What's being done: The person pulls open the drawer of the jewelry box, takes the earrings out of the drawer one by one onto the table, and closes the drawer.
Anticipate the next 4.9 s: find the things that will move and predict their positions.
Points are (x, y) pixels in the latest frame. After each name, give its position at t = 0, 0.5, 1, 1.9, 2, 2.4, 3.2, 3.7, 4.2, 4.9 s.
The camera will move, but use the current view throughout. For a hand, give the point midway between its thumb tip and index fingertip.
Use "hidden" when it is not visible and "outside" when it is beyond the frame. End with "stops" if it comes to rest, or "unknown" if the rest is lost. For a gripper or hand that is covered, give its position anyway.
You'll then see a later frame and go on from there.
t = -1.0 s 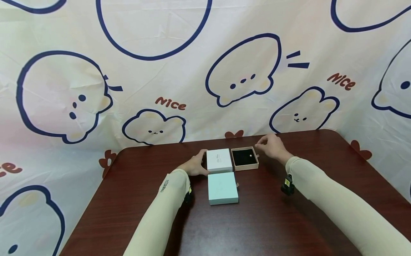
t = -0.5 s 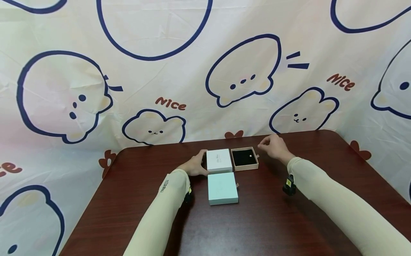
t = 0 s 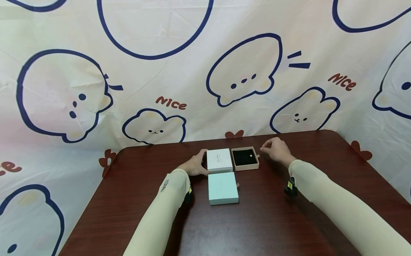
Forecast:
small pearl earring: (260, 149) (261, 151) (264, 153) (266, 153) stops

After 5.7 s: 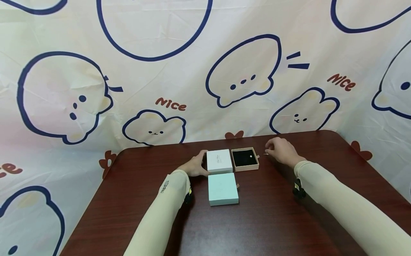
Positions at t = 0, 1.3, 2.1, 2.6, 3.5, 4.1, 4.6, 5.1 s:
right hand: (262, 149) (251, 152) (247, 155) stops

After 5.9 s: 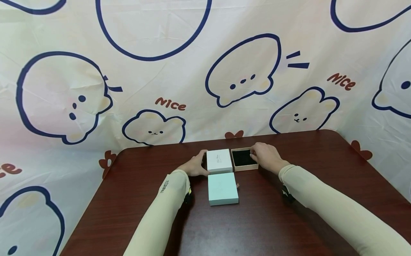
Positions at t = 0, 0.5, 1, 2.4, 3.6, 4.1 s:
small pearl earring: hidden (250, 154) (251, 152) (254, 149) (260, 149) (263, 150)
right hand: (247, 156) (247, 154) (248, 153) (250, 151) (257, 149) (260, 150)

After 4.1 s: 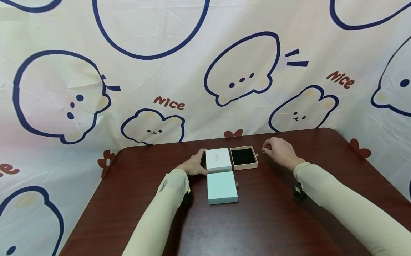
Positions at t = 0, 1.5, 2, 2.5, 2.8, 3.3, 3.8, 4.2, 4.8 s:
right hand: (259, 149) (261, 152) (262, 153) (264, 154) stops

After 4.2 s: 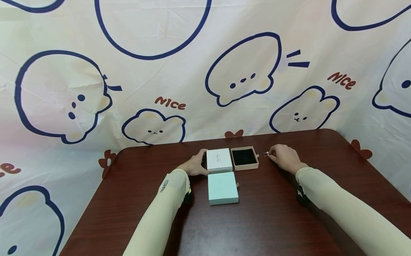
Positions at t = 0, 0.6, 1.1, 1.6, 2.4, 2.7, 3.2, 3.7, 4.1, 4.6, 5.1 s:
right hand: (265, 155) (266, 156) (265, 154) (260, 154) (255, 155) stops

